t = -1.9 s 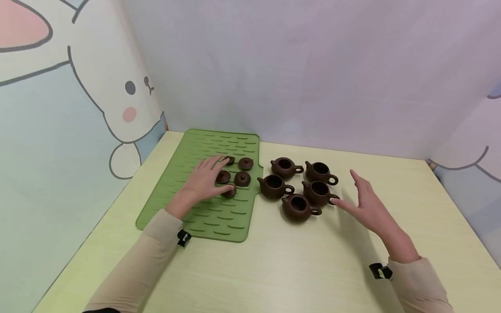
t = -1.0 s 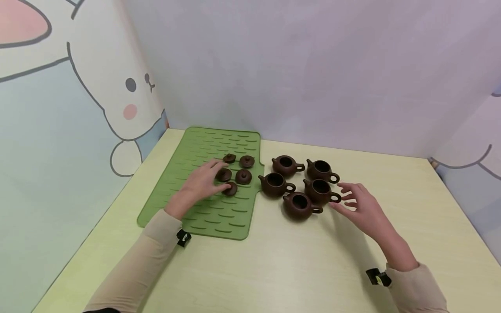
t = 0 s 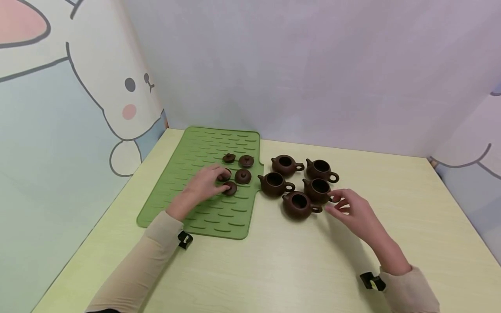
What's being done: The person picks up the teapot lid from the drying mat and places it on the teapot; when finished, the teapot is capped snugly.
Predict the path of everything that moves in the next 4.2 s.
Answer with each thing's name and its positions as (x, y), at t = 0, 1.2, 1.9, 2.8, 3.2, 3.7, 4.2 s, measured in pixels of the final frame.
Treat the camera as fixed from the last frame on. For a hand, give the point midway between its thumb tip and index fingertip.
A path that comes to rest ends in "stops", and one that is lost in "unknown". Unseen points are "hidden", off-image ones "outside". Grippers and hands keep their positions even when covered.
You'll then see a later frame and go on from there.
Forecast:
brown clay teapot lid: (230, 189) (230, 189) (235, 189) (251, 187) (259, 187) (270, 188) (281, 192)
left hand: (228, 183) (229, 188) (235, 186) (252, 185) (261, 186) (272, 187) (283, 190)
right hand: (329, 204) (320, 208) (315, 208) stops

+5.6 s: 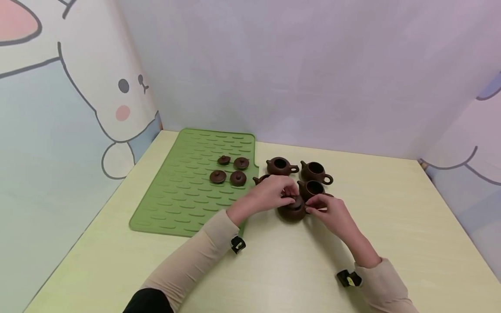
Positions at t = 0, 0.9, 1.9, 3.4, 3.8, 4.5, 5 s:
left hand: (297, 200) (299, 202) (298, 203) (278, 187) (273, 185) (263, 182) (257, 180)

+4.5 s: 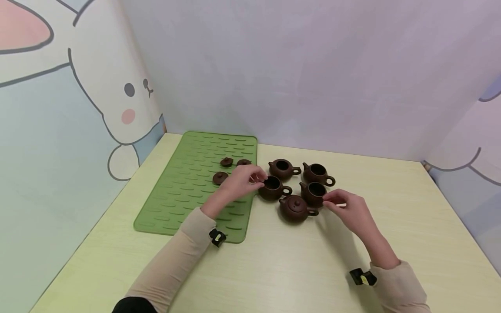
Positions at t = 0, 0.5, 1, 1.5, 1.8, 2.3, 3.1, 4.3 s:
brown clay teapot lid: (240, 179) (240, 179) (240, 179) (240, 179) (240, 179) (243, 180) (244, 181) (259, 171)
left hand: (265, 183) (259, 181) (254, 181) (249, 179) (246, 179) (242, 179) (242, 178) (257, 167)
right hand: (326, 202) (330, 200) (333, 199) (337, 197) (337, 197) (334, 197) stops

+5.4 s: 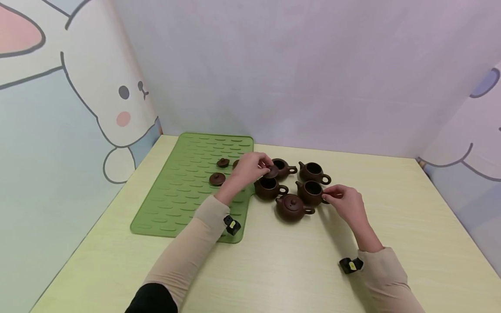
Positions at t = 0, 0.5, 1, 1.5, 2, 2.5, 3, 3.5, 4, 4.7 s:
brown clay teapot lid: (271, 172) (280, 173) (289, 174) (297, 177) (305, 181) (311, 184) stops
left hand: (271, 169) (281, 170) (290, 172) (299, 174) (306, 177) (313, 180) (316, 182) (317, 184) (316, 183) (307, 172)

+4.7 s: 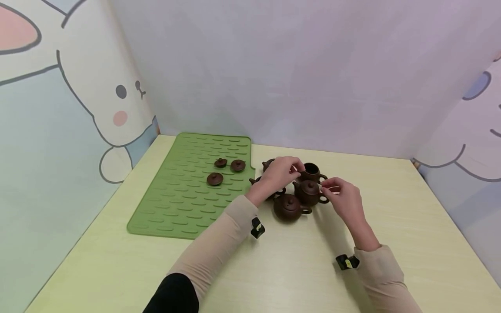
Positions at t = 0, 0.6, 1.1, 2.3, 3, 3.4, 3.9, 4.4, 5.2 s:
brown clay teapot lid: (214, 179) (214, 179) (214, 179) (214, 179) (216, 179) (216, 180) (220, 176) (237, 173) (262, 176)
left hand: (304, 173) (288, 167) (273, 166) (214, 172) (213, 177) (214, 178) (218, 174) (235, 170) (262, 172)
right hand: (325, 187) (314, 188) (303, 188) (282, 189) stops

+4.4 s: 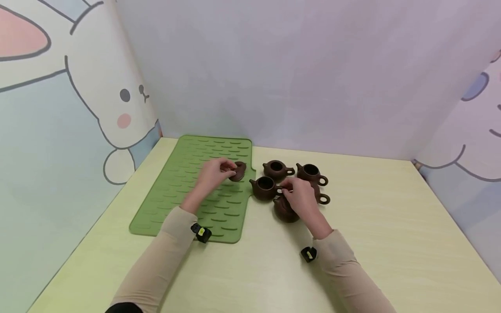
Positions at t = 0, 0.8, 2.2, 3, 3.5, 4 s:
brown clay teapot lid: (237, 174) (262, 177) (265, 182) stops
brown clay teapot lid: (240, 165) (240, 165) (240, 165) (240, 165) (240, 167) (252, 155)
left hand: (235, 171) (262, 173) (249, 158) (241, 162) (239, 164) (252, 153)
right hand: (282, 190) (282, 189) (303, 174) (326, 172) (323, 176) (323, 177)

